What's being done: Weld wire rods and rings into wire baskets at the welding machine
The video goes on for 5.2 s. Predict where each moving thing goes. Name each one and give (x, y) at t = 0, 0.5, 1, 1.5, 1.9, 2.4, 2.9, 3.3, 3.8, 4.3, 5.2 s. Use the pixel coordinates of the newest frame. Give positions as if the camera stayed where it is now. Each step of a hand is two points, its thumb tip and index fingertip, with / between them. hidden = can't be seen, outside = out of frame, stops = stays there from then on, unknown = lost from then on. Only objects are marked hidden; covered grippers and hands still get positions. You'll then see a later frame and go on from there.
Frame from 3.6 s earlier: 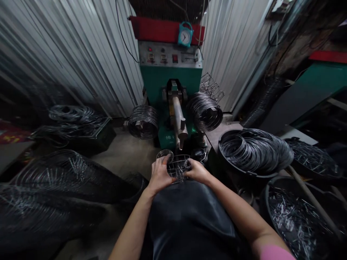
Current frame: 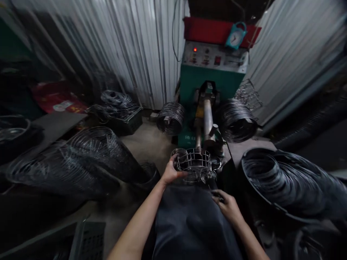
welded wire basket: hidden (198, 180) (201, 184) (200, 176) (199, 168) (198, 165) (198, 160) (198, 161) (197, 159) (200, 156) (199, 169)
bunch of short wire rods: (217, 196) (206, 188) (202, 188) hidden hidden hidden (216, 190) (222, 204) (227, 199) (221, 200) (222, 188)
right hand: (213, 198)/(210, 195) (204, 194)/(200, 189) (201, 189)/(196, 186) (202, 185)/(195, 181) (202, 171)/(197, 168) (202, 165)/(198, 162) (214, 185)/(213, 183) (224, 196)/(223, 196) (228, 192)/(228, 191) (219, 196)/(219, 193) (220, 193)/(217, 193)

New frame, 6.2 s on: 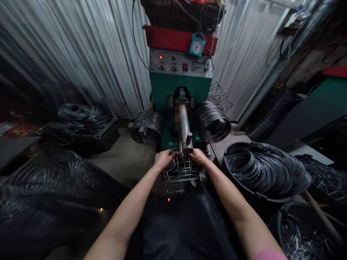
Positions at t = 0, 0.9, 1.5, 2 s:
welded wire basket: (180, 172) (119, 211) (126, 191) (112, 199)
round wire grid jig: (181, 170) (175, 181) (170, 189) (163, 197)
bunch of short wire rods: hidden hidden (190, 183) (193, 191)
left hand: (178, 154)/(174, 157) (110, 201)/(113, 199) (134, 201)/(131, 201) (136, 194)/(141, 186)
right hand: (185, 154)/(186, 157) (183, 170)/(189, 175) (182, 185)/(187, 191) (181, 190)/(186, 195)

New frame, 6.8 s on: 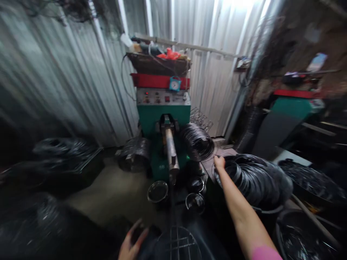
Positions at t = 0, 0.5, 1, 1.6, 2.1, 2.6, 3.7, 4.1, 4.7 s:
round wire grid jig: (176, 246) (176, 246) (176, 246) (176, 246) (176, 246) outside outside stops
large wire ring: (227, 165) (220, 149) (217, 174) (230, 234) (211, 245) outside outside stops
smaller wire ring: hidden hidden (134, 169) (99, 189) outside outside outside outside outside
left hand: (146, 227)/(143, 219) (142, 181)/(140, 171) (139, 180)/(142, 176) (95, 185)/(90, 175) outside/(146, 259) outside outside outside/(147, 259) outside
right hand: (215, 156)/(214, 157) (220, 147)/(221, 148) (222, 184)/(225, 183) (229, 219)/(228, 214) (219, 237)/(209, 207) unknown

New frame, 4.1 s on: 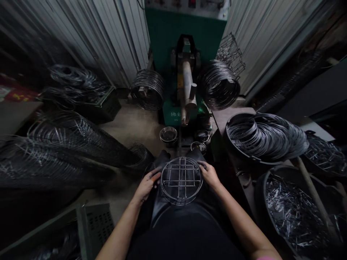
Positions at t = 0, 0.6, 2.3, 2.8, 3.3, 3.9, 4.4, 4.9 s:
large wire ring: (182, 181) (181, 182) (182, 183) (192, 175) (187, 181) (183, 182) stops
right hand: (199, 165)/(195, 163) (198, 173)/(195, 168) (196, 178)/(195, 171) (198, 178)/(196, 170) (203, 177)/(200, 169) (200, 174)/(196, 167) (197, 170)/(194, 165) (198, 171)/(195, 165)

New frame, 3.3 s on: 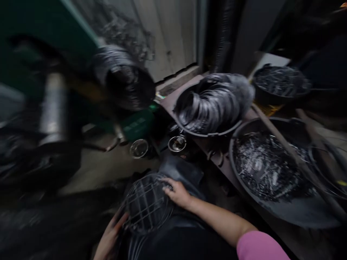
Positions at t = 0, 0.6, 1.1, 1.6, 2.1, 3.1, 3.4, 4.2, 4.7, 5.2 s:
round wire grid jig: (147, 204) (141, 209) (137, 212) (138, 210) (139, 210) (115, 234) (115, 234) (126, 218) (130, 214) (132, 214)
large wire ring: (149, 205) (142, 210) (138, 214) (139, 212) (140, 211) (116, 238) (116, 238) (126, 223) (130, 219) (132, 217)
smaller wire ring: hidden (108, 225) (96, 238) (98, 230) (101, 230) (27, 244) (74, 220) (127, 216) (131, 214) (132, 214)
left hand: (124, 222)/(124, 209) (117, 222)/(122, 204) (110, 231)/(118, 208) (114, 227)/(116, 207) (114, 229)/(118, 209) outside outside/(35, 247) (105, 223)/(111, 208) (110, 224)/(115, 209) (133, 235)/(115, 210)
right hand: (163, 190)/(158, 182) (157, 190)/(154, 183) (151, 189)/(150, 183) (152, 189)/(150, 181) (155, 187)/(152, 182) (113, 219)/(119, 210) (120, 207)/(126, 206) (146, 190)/(144, 186) (146, 189)/(145, 184) (146, 197)/(145, 184)

